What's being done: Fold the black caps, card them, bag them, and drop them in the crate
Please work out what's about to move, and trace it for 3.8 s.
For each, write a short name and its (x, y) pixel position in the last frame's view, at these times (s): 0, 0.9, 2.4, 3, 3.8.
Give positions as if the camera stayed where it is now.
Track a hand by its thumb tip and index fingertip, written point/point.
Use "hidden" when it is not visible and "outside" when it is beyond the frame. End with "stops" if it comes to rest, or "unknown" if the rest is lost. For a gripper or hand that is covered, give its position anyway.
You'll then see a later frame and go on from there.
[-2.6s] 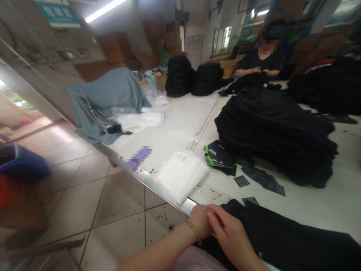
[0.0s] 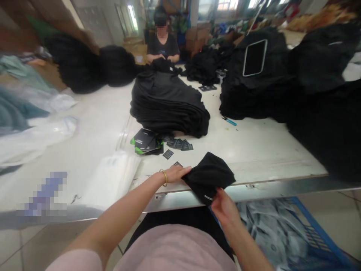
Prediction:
black cap: (209, 176) (212, 179) (182, 184) (195, 186) (203, 188)
black and green header card: hidden hidden (144, 139) (186, 183) (194, 186)
small black tag: (178, 165) (178, 165) (178, 165) (178, 165) (177, 157)
right hand: (212, 184)/(210, 182) (224, 179)/(219, 178) (186, 178)/(183, 180) (192, 182)/(194, 175) (201, 184)/(202, 180)

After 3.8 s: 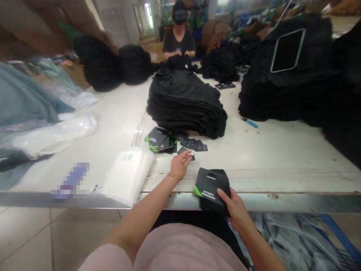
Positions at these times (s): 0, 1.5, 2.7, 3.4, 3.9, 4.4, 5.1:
black cap: (219, 191) (202, 203) hidden hidden hidden hidden hidden
frosted printed plastic bag: hidden (175, 181) (196, 184) (196, 195) (192, 189) (342, 270) hidden
left hand: (191, 159)/(192, 154) (187, 190)/(192, 185) (210, 215)/(227, 205) (210, 191)/(210, 182) (201, 159)/(199, 162) (206, 155)/(207, 148) (169, 98)/(168, 94)
right hand: (217, 187)/(217, 183) (207, 192)/(203, 193) (203, 187)/(200, 182) (216, 176)/(215, 176) (209, 203)/(212, 214) (356, 262)/(343, 255) (251, 151)/(246, 150)

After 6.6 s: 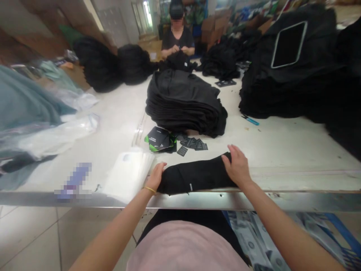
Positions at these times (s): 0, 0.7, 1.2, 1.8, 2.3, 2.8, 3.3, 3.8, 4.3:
black cap: (195, 175) (210, 176) (217, 177) (216, 184) (202, 183) (196, 184) (206, 181) (202, 182) (209, 185)
black and green header card: hidden hidden hidden hidden hidden (160, 137) (158, 135) (196, 178) (203, 183)
right hand: (223, 157)/(226, 148) (186, 202)/(179, 193) (225, 188)/(227, 184) (229, 184)/(225, 185) (213, 193)/(210, 191) (202, 182)/(202, 174) (208, 179)/(206, 176) (206, 178)/(206, 174) (214, 182)/(213, 177)

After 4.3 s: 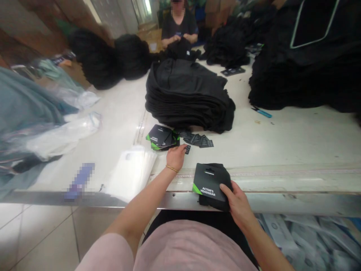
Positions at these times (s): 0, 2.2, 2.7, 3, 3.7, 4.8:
frosted printed plastic bag: hidden hidden hidden hidden (188, 185) (344, 263)

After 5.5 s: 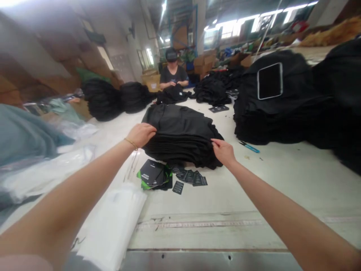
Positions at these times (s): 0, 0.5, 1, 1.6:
black cap: (180, 122) (204, 224) outside (196, 258)
left hand: (155, 132)/(156, 131) (151, 217)/(148, 223) outside/(155, 261) (188, 246)/(185, 219)

